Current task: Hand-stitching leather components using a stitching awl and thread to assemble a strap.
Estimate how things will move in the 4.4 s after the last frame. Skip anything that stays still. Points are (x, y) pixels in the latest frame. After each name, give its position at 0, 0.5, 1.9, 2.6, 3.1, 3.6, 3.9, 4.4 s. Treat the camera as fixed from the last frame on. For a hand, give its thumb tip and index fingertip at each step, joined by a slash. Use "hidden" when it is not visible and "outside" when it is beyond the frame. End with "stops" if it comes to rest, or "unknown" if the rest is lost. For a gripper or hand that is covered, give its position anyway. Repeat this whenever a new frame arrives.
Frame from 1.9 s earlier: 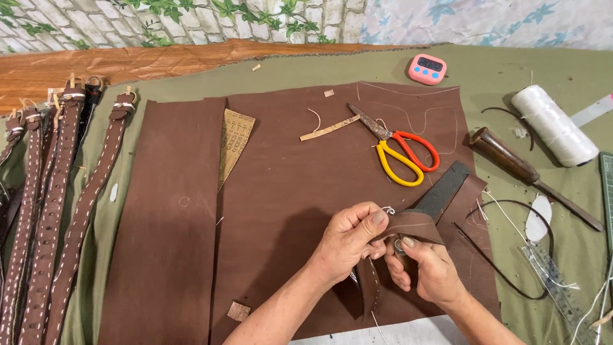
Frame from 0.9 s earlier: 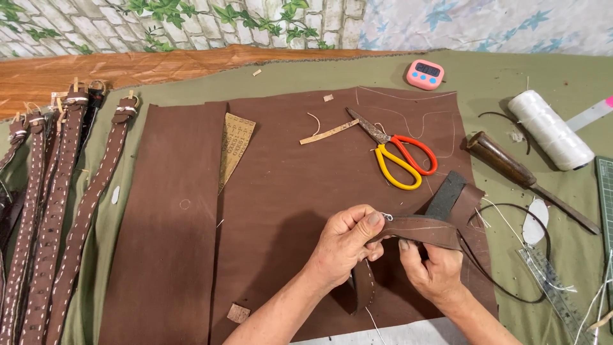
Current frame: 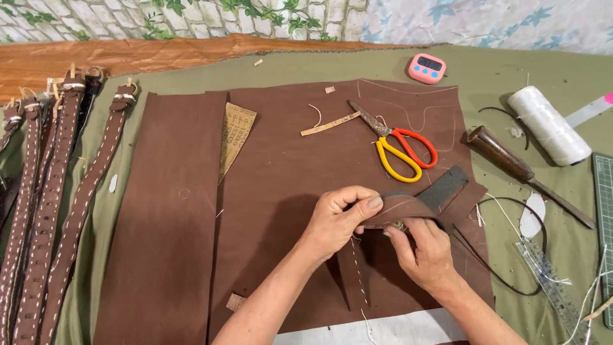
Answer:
brown leather strap with white stitching: (395, 206) (387, 195) (381, 195) (371, 182) (369, 176) (372, 176) (361, 176) (356, 167)
wooden-handled stitching awl: (398, 225) (395, 225) (382, 229) (379, 227) (379, 227) (387, 219) (383, 227) (380, 222)
left hand: (379, 200)/(382, 207) (370, 192)/(371, 200) (355, 186)/(355, 193) (357, 187)/(361, 183) (353, 182)/(358, 188) (356, 180)/(362, 167) (350, 180)/(354, 175) (338, 172)/(347, 179)
right hand: (393, 227)/(399, 224) (391, 229)/(393, 222) (372, 234)/(375, 219) (379, 230)/(378, 243) (385, 222)/(377, 234) (379, 227)/(387, 208) (390, 218)/(374, 233) (382, 227)/(372, 232)

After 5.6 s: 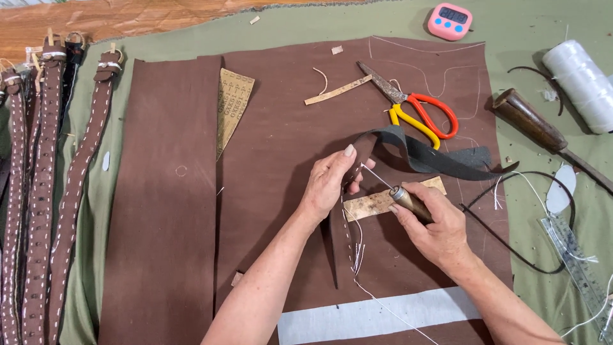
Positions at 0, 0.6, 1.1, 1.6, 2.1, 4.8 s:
brown leather strap with white stitching: (366, 144) (372, 149) (382, 154) (385, 159) (387, 162) (283, 153)
wooden-handled stitching awl: (402, 197) (403, 198) (405, 198) (436, 181) (461, 167) hidden
white stitching thread: (360, 230) (359, 232) (378, 302) (405, 176) (420, 169) (425, 223)
left hand: (354, 146)/(365, 169) (364, 153)/(375, 178) (372, 161)/(387, 187) (382, 171)/(384, 198) (383, 175)/(372, 194) (286, 161)/(305, 171)
right hand: (393, 205)/(403, 184) (391, 205)/(401, 184) (392, 205)/(402, 185) (428, 186)/(436, 171) (456, 168)/(458, 158) outside

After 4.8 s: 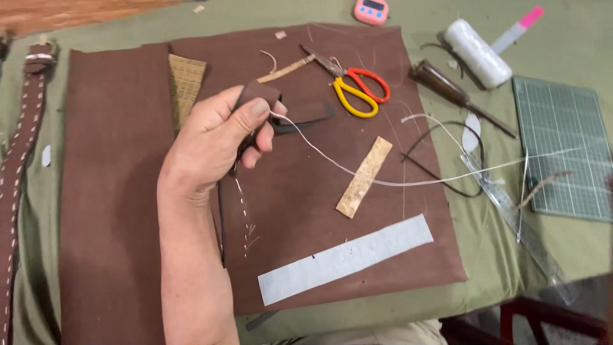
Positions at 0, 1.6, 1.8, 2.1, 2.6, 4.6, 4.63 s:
brown leather strap with white stitching: (259, 98) (187, 89) (266, 88) (429, 152) (382, 217) (338, 137) (336, 136)
wooden-handled stitching awl: hidden hidden hidden (501, 41) (459, 216) (509, 187) (510, 186)
white stitching thread: (383, 183) hidden (367, 191) (476, 176) (448, 181) (395, 131) (395, 129)
left hand: (263, 102)/(279, 116) (172, 73)/(180, 77) (282, 93)/(289, 103) (445, 179)/(404, 172) (347, 210)/(351, 211) (329, 138)/(328, 136) (329, 138)/(328, 134)

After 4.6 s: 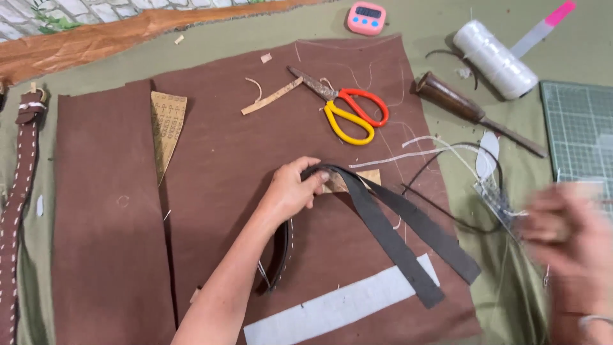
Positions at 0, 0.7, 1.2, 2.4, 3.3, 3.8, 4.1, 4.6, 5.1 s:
brown leather strap with white stitching: (333, 172) (325, 165) (322, 168) (337, 182) (357, 173) (347, 128) (325, 135) (326, 125) (329, 125)
wooden-handled stitching awl: (541, 228) hidden hidden (374, 147) (394, 152) (404, 113) (347, 147) (351, 156) (355, 157)
white stitching thread: (402, 156) (437, 197) (437, 197) (355, 206) (370, 212) (367, 204) (356, 201) (353, 195) (357, 198)
right hand: (560, 192)/(561, 201) (551, 344)/(524, 339) outside/(428, 344) (356, 175)/(349, 165) (381, 182)/(360, 156) (386, 129)/(405, 66) (348, 163)/(335, 129) (355, 170)/(339, 139) (358, 172)/(340, 139)

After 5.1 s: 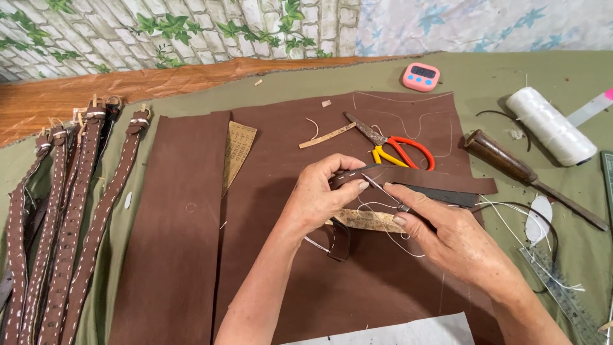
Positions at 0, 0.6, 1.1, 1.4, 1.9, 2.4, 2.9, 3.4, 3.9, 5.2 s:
brown leather strap with white stitching: (381, 173) (376, 172) (392, 173) (410, 195) (423, 193) (416, 192) (409, 198) (411, 195) (412, 196) (408, 190)
wooden-handled stitching awl: (402, 206) (375, 212) (381, 199) hidden hidden hidden hidden hidden hidden hidden
white stitching thread: (400, 244) (439, 208) (451, 205) (407, 237) (417, 190) (411, 190) (399, 192) (402, 194) (402, 191) (400, 196)
left hand: (362, 185)/(365, 175) (357, 186)/(366, 170) (374, 184)/(380, 182) (400, 201)/(397, 206) (416, 209)/(411, 207) (416, 208)/(411, 205) (415, 209)/(401, 206) (409, 208)/(410, 207) (413, 209)/(410, 207) (407, 204)/(411, 202)
right hand: (403, 220)/(389, 187) (365, 217)/(358, 197) (386, 202)/(375, 209) (426, 179)/(380, 188) (431, 180)/(414, 217) (426, 190)/(408, 210) (426, 193)/(412, 189) (424, 183)/(411, 177) (423, 194)/(411, 183) (418, 171)/(389, 181)

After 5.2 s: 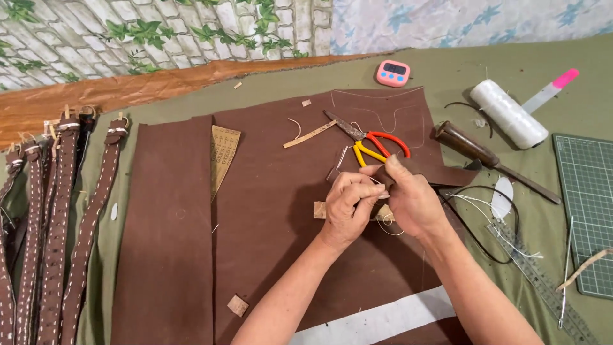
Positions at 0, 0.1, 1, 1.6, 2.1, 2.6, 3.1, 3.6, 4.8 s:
brown leather strap with white stitching: (383, 175) (379, 175) (389, 186) (388, 184) (386, 187) (387, 190) (388, 194) (385, 191) (387, 196)
left hand: (383, 189)/(386, 186) (380, 187)/(383, 183) (377, 185)/(384, 215) (378, 179)/(388, 210) (379, 185)/(390, 215) (375, 192)/(391, 211) (377, 196)/(391, 212) (374, 192)/(388, 208) (377, 195)/(389, 193)
right hand: (391, 157)/(366, 168) (389, 168)/(373, 173) (403, 171)/(387, 162) (406, 172)/(379, 168) (399, 173)/(371, 175) (398, 177)/(370, 178) (398, 182)/(371, 184) (399, 177)/(371, 178) (395, 183)/(368, 185)

